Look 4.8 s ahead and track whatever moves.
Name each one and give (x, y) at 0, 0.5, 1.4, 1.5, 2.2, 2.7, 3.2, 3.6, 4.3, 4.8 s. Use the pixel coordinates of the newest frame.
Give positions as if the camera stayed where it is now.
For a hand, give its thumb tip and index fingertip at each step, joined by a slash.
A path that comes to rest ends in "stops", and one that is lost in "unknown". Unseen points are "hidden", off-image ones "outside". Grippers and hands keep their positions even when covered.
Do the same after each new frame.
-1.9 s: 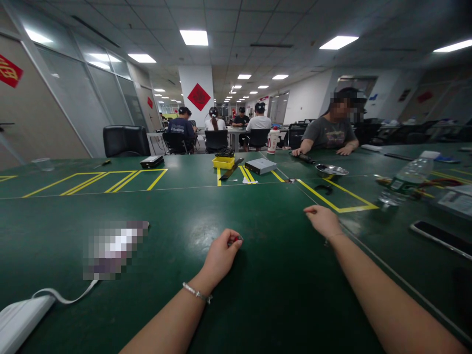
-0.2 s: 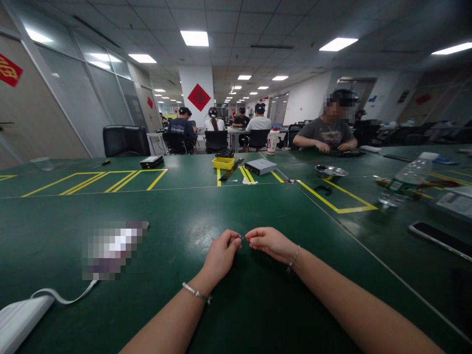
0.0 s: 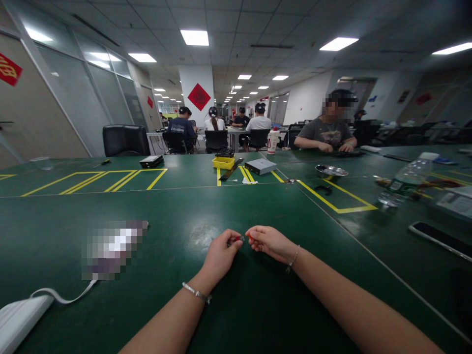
small black and silver component: (237, 240) (237, 241) (237, 241) (237, 242) (232, 240) (261, 222) hidden hidden (350, 225) (350, 225)
small red-orange cap: (251, 240) (250, 239) (246, 239) (243, 239) (237, 237) hidden hidden hidden (353, 224) (353, 224)
left hand: (240, 242)/(242, 241) (238, 245)/(239, 242) (237, 245)/(236, 242) (236, 245)/(236, 243) (232, 241)/(230, 243) (239, 247)/(235, 232) (235, 244)/(233, 234) (235, 245)/(234, 232) (239, 245)/(234, 227) (240, 251)/(240, 236)
right hand: (249, 233)/(248, 236) (247, 234)/(249, 236) (243, 235)/(245, 236) (241, 237)/(243, 238) (240, 236)/(234, 243) (265, 219)/(262, 217) unknown

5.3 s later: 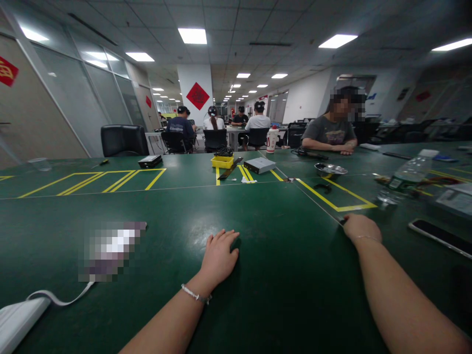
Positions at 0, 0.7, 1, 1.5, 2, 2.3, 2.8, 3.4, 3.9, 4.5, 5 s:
small black and silver component: hidden hidden hidden (237, 237) (235, 238) (232, 241) (234, 238) (236, 242) (234, 240) (234, 240) (293, 206)
small red-orange cap: (353, 223) (353, 223) (353, 223) hidden hidden hidden (247, 235) (243, 239) (239, 237) (238, 236) hidden
left hand: (235, 250)/(240, 234) (238, 245)/(241, 237) (242, 243)/(242, 233) (235, 240)/(239, 234) (239, 243)/(237, 237) (238, 244)/(235, 239) (234, 237)/(239, 234) (239, 246)/(238, 242) (239, 242)/(235, 243) (237, 241)/(233, 242) (233, 239)/(232, 233)

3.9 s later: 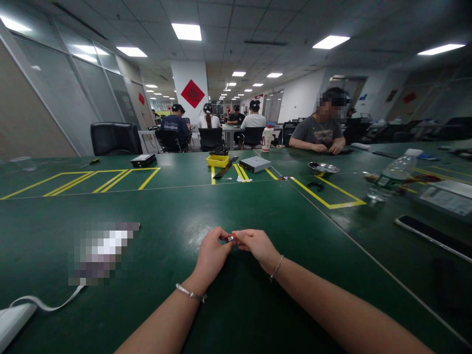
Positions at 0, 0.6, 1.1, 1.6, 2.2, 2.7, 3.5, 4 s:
small black and silver component: (229, 239) (228, 238) (287, 205) (339, 222) (345, 221) (345, 221) hidden hidden
small red-orange cap: (234, 236) (233, 235) hidden hidden (351, 220) (351, 220) hidden hidden
left hand: (234, 241)/(230, 242) (232, 240)/(228, 241) (228, 237)/(227, 232) (226, 234)/(225, 229) (228, 238)/(226, 235) (233, 248)/(237, 234) (235, 249)/(239, 241) (235, 249)/(240, 241)
right hand: (234, 233)/(232, 236) (232, 236)/(230, 236) (291, 203)/(285, 201) (344, 215)/(341, 218) (288, 205)/(289, 195) (234, 259)/(227, 236) (341, 222)/(338, 221) (343, 214)/(342, 212)

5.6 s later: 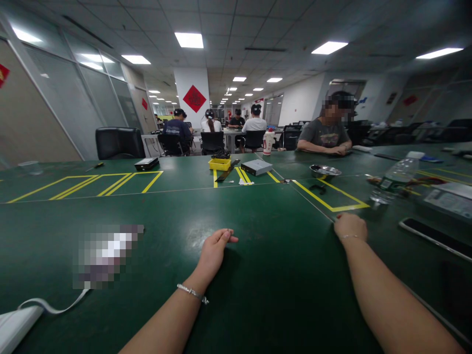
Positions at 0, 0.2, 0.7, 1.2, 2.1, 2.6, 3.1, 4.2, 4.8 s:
small black and silver component: hidden (233, 233) (234, 235) (234, 236) (234, 240) (233, 239) (231, 237) (246, 234) hidden
left hand: (230, 232)/(234, 234) (232, 234)/(235, 231) (234, 239)/(237, 235) (232, 234)/(235, 240) (235, 244)/(235, 241) (235, 242)/(234, 241) (234, 239)/(233, 239) (239, 246)/(235, 235) (233, 239)/(233, 237)
right hand: (336, 222)/(333, 219) (309, 213)/(304, 211) (243, 240)/(242, 235) (242, 241)/(241, 234) (239, 238)/(239, 236) (238, 239)/(236, 235) (238, 238)/(233, 231) (248, 228)/(246, 225) (351, 220)/(346, 218)

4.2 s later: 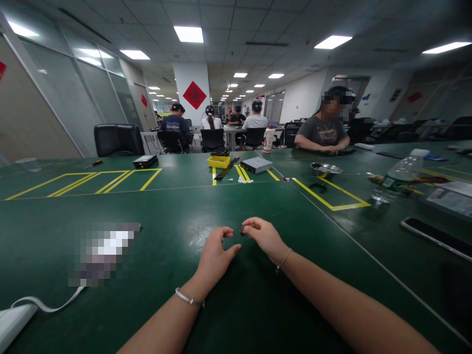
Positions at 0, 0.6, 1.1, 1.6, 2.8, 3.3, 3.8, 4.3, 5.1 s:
small black and silver component: (243, 233) hidden hidden (362, 228) hidden hidden hidden hidden hidden
left hand: (236, 244)/(232, 233) (230, 237)/(231, 236) (229, 237)/(231, 235) (233, 242)/(234, 228) (236, 247)/(240, 239) (236, 247)/(240, 240) (236, 245)/(241, 242) (237, 240)/(240, 239) (231, 234)/(234, 233)
right hand: (246, 226)/(244, 223) (352, 219)/(347, 217) (335, 214)/(333, 205) (240, 246)/(236, 225) unknown

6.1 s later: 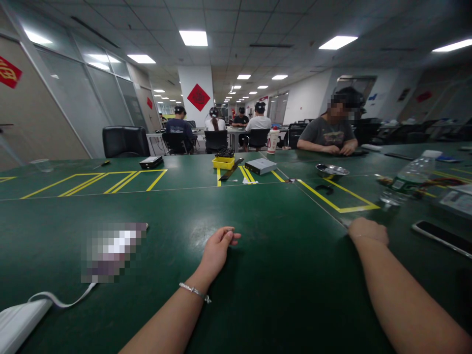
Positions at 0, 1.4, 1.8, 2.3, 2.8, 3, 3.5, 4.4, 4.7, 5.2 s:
small black and silver component: hidden (231, 238) (231, 239) (231, 239) (231, 241) (233, 241) (235, 241) hidden hidden (353, 226)
small red-orange cap: hidden (248, 230) (241, 231) (235, 234) (235, 236) (238, 237) (238, 237) hidden hidden (358, 224)
left hand: (233, 232)/(235, 230) (239, 243)/(235, 239) (239, 242)/(235, 240) (238, 241)/(233, 243) (236, 240)/(232, 244) (236, 242)/(233, 245) (238, 245)/(237, 241) (235, 243)/(237, 234) (235, 243)/(235, 227) (240, 241)/(235, 222)

